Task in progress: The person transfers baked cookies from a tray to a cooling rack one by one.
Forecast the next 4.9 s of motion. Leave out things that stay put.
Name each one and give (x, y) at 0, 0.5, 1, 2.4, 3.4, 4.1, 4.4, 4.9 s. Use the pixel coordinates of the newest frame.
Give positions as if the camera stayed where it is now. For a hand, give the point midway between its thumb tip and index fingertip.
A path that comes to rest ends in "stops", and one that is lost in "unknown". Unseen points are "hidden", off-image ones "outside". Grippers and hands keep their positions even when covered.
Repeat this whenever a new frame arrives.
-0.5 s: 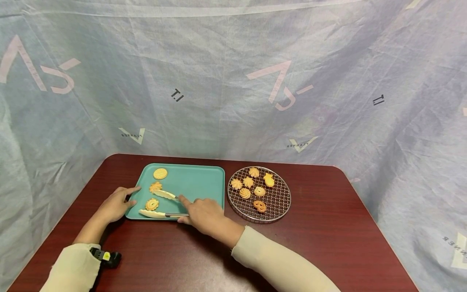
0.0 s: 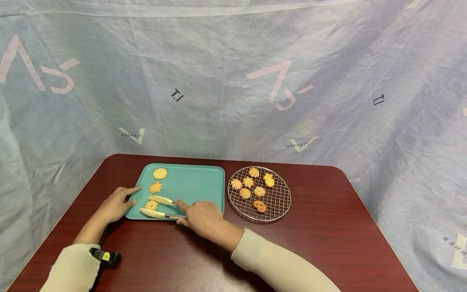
metal tongs with cream tips: (171, 208) (171, 208) (173, 206) (190, 204) (207, 207) (224, 206) (234, 205) (249, 204)
ridged swirl cookie: (152, 205) (153, 204) (157, 201) (176, 198) (192, 201) (210, 199) (221, 196) (236, 195)
right hand: (176, 212) (176, 211) (177, 209) (194, 207) (213, 211) (230, 211) (240, 210) (257, 210)

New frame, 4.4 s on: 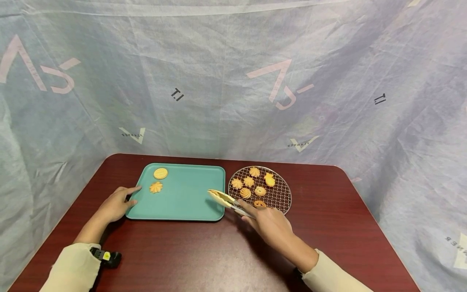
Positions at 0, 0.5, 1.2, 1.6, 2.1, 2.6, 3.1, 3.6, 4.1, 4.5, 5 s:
metal tongs with cream tips: (234, 204) (250, 204) (274, 203) (285, 203) (296, 202) (300, 202) (299, 205) (304, 199) (304, 200) (303, 201) (299, 201)
ridged swirl cookie: (221, 196) (236, 195) (263, 193) (274, 192) (285, 193) (289, 193) (289, 195) stops
left hand: (139, 195) (139, 195) (139, 195) (138, 195) (138, 195) (138, 195) (137, 200) (133, 221) (133, 226) stops
right hand: (241, 210) (258, 210) (282, 211) (292, 211) (303, 209) (308, 209) (308, 210) (312, 204) (312, 204) (311, 204) (308, 205)

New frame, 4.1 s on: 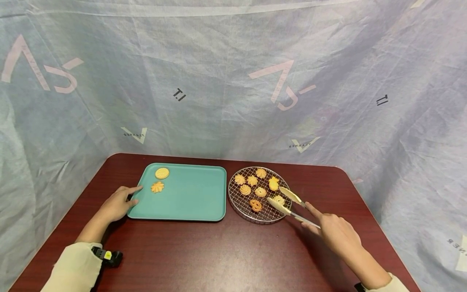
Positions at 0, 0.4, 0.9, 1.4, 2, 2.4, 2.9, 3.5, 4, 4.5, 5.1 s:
metal tongs with cream tips: (298, 208) (296, 209) (291, 208) (281, 207) (260, 205) (249, 202) (233, 201) (213, 201) (197, 200) (178, 197) (175, 192)
right hand: (304, 215) (304, 214) (299, 214) (288, 212) (265, 207) (254, 204) (238, 203) (218, 201) (202, 201) (182, 199) (180, 196)

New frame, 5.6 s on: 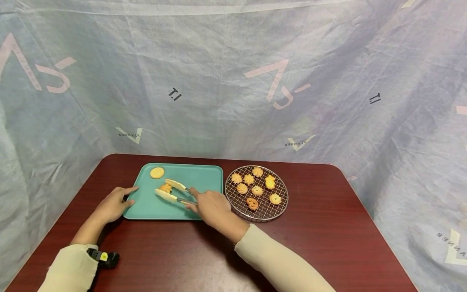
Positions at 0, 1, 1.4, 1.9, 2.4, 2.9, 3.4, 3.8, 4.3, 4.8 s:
metal tongs with cream tips: (183, 195) (233, 201) (248, 201) (253, 202) (250, 200) (229, 197) (203, 198) (188, 190) (175, 180) (176, 181)
star-shaped cookie: (166, 188) (214, 190) (229, 191) (234, 192) stops
right hand: (188, 198) (240, 204) (255, 205) (259, 206) (256, 204) (235, 202) (209, 200) (193, 192) (179, 183) (180, 185)

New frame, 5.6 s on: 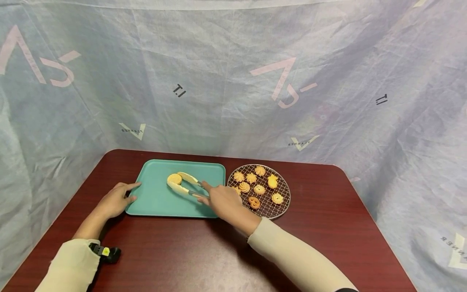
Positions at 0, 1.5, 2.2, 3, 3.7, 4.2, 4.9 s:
metal tongs with cream tips: (195, 188) (274, 215) (293, 221) (294, 220) (296, 214) (302, 209) (314, 204)
flat round yellow cookie: (174, 179) (250, 199) (269, 206) stops
right hand: (199, 191) (282, 221) (301, 228) (302, 227) (306, 224) (312, 219) (322, 212)

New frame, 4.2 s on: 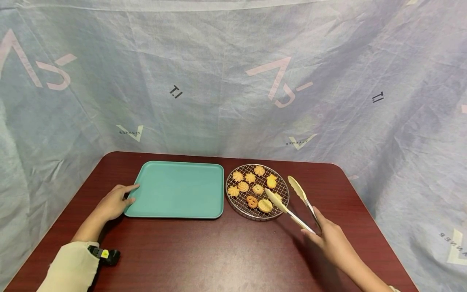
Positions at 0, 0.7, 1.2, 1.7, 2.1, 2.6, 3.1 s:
metal tongs with cream tips: (299, 208) (311, 204) (315, 201) (316, 200) (316, 200) (315, 199) hidden
right hand: (309, 219) (319, 212) (322, 209) (321, 207) stops

